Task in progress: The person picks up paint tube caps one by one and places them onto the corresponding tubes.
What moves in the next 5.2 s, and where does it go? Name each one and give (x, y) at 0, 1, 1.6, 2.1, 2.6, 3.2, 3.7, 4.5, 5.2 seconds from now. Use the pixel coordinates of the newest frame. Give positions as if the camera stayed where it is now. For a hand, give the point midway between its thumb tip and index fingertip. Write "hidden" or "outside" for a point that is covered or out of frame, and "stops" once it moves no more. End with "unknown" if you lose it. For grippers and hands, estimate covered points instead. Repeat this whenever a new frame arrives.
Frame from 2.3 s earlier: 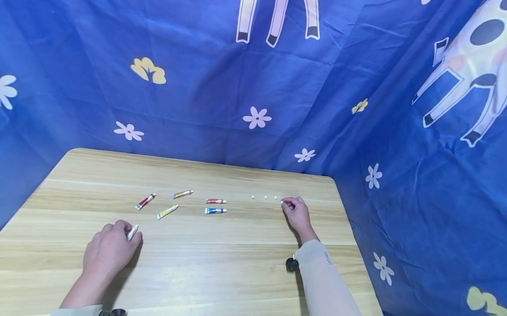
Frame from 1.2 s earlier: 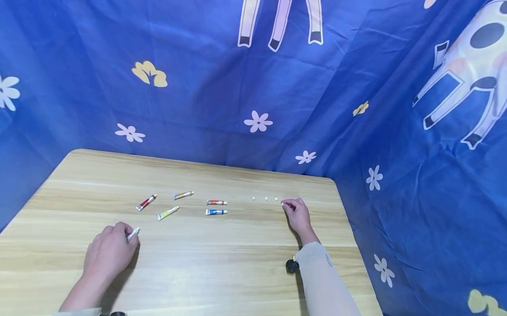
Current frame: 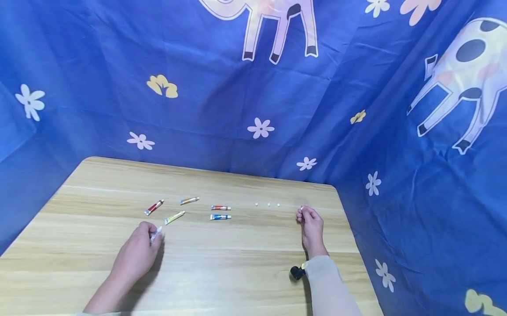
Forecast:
white paint tube: (156, 233) (172, 232) (180, 231) (191, 233) (204, 238) (209, 241) (208, 241) (212, 246) (209, 242)
small white cap: (301, 208) (291, 210) (277, 215) (253, 223) (233, 233) (223, 240) (220, 241) (226, 246) (224, 241)
left hand: (143, 233) (161, 231) (169, 232) (180, 235) (190, 240) (195, 244) stops
right hand: (288, 208) (278, 209) (264, 216) (237, 223) (218, 234) (207, 242) (206, 242) (210, 248) (209, 242)

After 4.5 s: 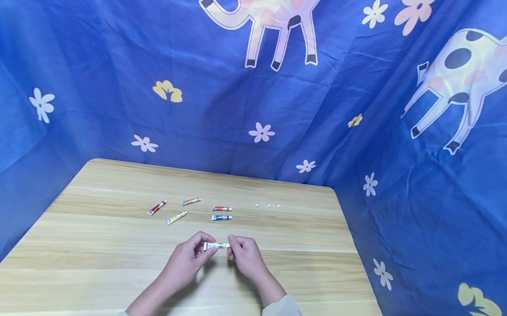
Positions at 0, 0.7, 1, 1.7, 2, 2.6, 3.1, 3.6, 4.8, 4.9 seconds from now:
white paint tube: (215, 246) (213, 242) (214, 243) (215, 247) (216, 248) (220, 247) (226, 241) (224, 234) (222, 229) (222, 228)
small white cap: (229, 246) (227, 240) (228, 242) (227, 244) (227, 245) (228, 246) (235, 241) (233, 234) (230, 228) (230, 228)
left hand: (202, 249) (200, 246) (201, 247) (203, 252) (204, 253) (203, 250) (208, 244) (206, 237) (203, 230) (204, 229)
right hand: (214, 247) (213, 242) (213, 244) (212, 245) (212, 245) (215, 246) (222, 241) (245, 222) (268, 206) (269, 206)

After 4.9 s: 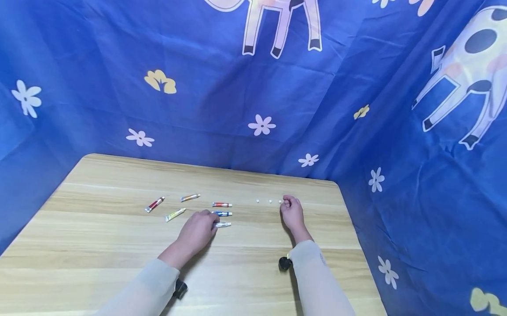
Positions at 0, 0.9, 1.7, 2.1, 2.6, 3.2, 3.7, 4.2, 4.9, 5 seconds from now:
yellow paint tube: (176, 214) (176, 214) (176, 213) (175, 213) (176, 213) (177, 213) (179, 214) (201, 215) (224, 223) (225, 223)
small white cap: (280, 201) (279, 202) (278, 204) (279, 203) (284, 203) (285, 204) (282, 202) (273, 203) (257, 215) (254, 216)
left hand: (202, 227) (174, 220) (152, 220) (152, 221) (153, 217) (156, 217) (158, 217) (181, 219) (204, 226) (205, 226)
right hand: (270, 202) (266, 203) (265, 205) (265, 204) (271, 202) (272, 203) (267, 201) (258, 202) (242, 214) (238, 216)

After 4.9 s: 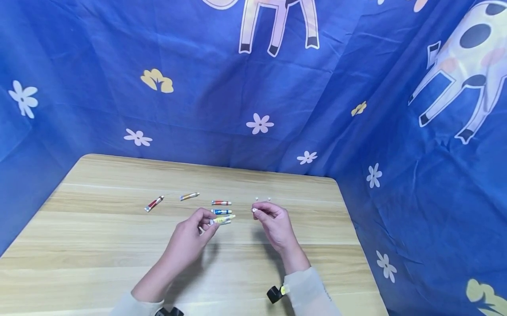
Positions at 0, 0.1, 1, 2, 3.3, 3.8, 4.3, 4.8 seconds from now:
small white cap: (254, 210) (252, 211) (239, 218) (235, 224) stops
right hand: (240, 211) (236, 213) (225, 220) (220, 226) (223, 230) (225, 224) (221, 227) (220, 228)

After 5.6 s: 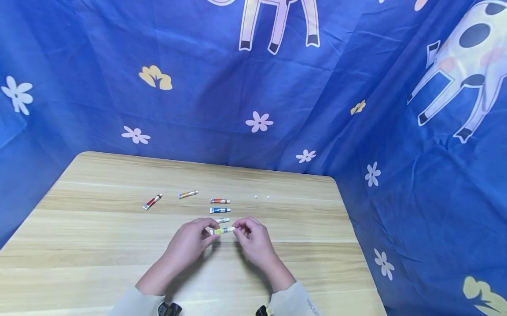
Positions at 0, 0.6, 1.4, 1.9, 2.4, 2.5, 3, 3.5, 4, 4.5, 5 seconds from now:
left hand: (204, 234) (203, 237) (202, 238) (201, 238) (203, 239) (203, 240) (204, 240) (204, 238) (200, 237) (173, 228) (142, 210)
right hand: (219, 230) (238, 222) (255, 210) (259, 201) (260, 198) (259, 198) (258, 198) stops

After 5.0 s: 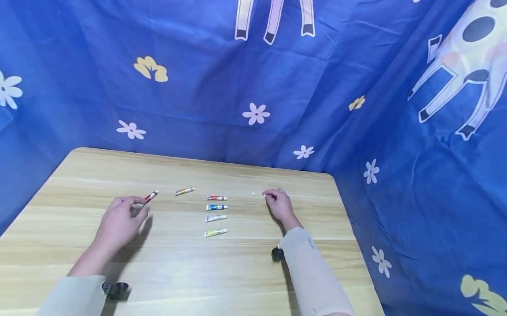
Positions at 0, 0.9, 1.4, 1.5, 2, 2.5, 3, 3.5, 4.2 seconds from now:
dark red paint tube: (148, 198) (149, 200) (149, 200) (148, 199) (148, 199) (147, 200) (148, 201) (146, 201) (140, 209)
small white cap: (264, 195) (268, 194) (271, 194) (271, 194) (272, 194) (272, 192) (273, 194) (275, 196) (272, 199)
right hand: (251, 196) (255, 194) (258, 193) (258, 193) (259, 194) (258, 193) (259, 194) (261, 195) (258, 199)

